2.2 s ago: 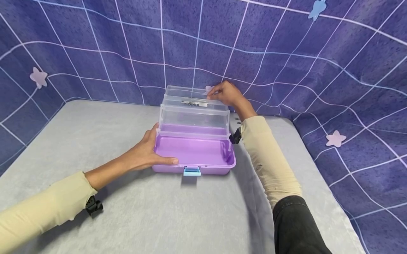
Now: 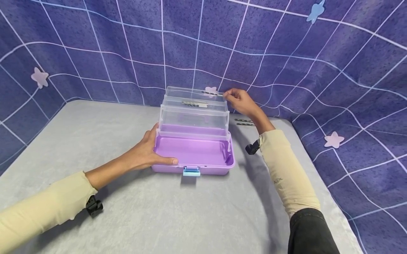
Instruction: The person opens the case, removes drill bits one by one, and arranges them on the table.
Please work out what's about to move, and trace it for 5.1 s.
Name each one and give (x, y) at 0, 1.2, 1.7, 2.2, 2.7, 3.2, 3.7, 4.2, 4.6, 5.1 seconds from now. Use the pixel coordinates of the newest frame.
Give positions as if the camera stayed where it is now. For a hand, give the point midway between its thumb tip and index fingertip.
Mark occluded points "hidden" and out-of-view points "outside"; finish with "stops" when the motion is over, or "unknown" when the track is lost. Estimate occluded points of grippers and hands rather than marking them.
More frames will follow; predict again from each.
dark twist drill bit: (213, 93) (241, 105) (245, 117) (248, 128) stops
right hand: (220, 97) (248, 108) (253, 119) (253, 129) (251, 130) (251, 129) (252, 127) (248, 124) (244, 118) (233, 108)

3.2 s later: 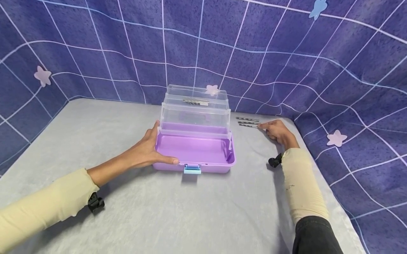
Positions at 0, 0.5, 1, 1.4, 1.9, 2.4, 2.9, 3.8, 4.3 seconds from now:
right hand: (253, 127) (253, 126) (249, 123) (245, 116) (235, 107) (226, 97) (215, 96) (205, 97) (206, 98)

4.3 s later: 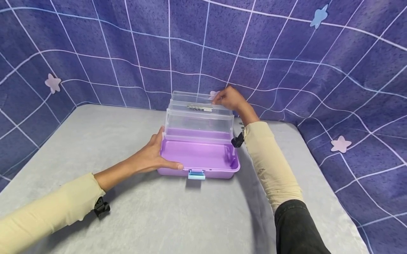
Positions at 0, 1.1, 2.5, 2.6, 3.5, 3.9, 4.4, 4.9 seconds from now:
thin small drill bit: (205, 104) (216, 98) (236, 106) (240, 108) (256, 128) (254, 135) stops
right hand: (210, 103) (221, 96) (241, 109) (245, 111) (261, 129) (260, 136) stops

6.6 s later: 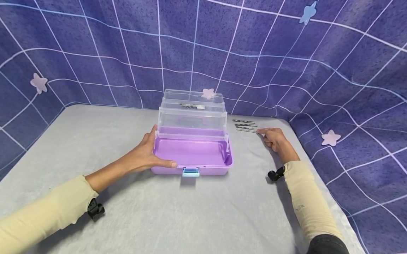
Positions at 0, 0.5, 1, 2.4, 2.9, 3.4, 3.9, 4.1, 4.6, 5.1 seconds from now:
slim silver drill bit: hidden hidden hidden hidden hidden hidden hidden (196, 108) (203, 107) (209, 101)
right hand: (252, 131) (253, 131) (254, 127) (230, 104) (217, 103) (207, 105) (202, 106) (203, 107) (209, 107) (215, 103)

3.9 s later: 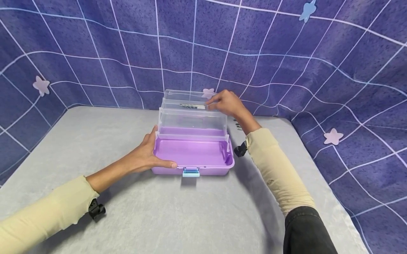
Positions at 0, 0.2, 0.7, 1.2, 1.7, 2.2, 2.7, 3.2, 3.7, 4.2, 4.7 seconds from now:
slim silver drill bit: hidden (196, 108) (203, 107) (209, 101) (215, 102) (225, 104) (235, 106) (246, 112) (249, 127) (249, 135) (249, 134)
right hand: (202, 106) (203, 107) (209, 107) (215, 103) (222, 103) (232, 106) (243, 108) (255, 115) (256, 128) (255, 135) (255, 135)

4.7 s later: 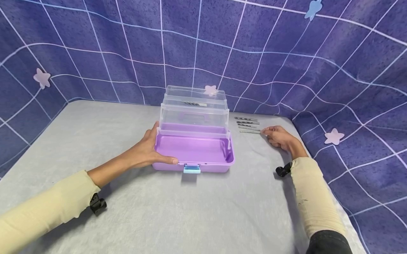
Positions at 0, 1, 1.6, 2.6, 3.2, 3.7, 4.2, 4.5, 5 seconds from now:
right hand: (256, 133) (257, 133) (255, 131) (243, 119) (233, 110) (224, 104) (212, 103) (206, 103) (202, 103)

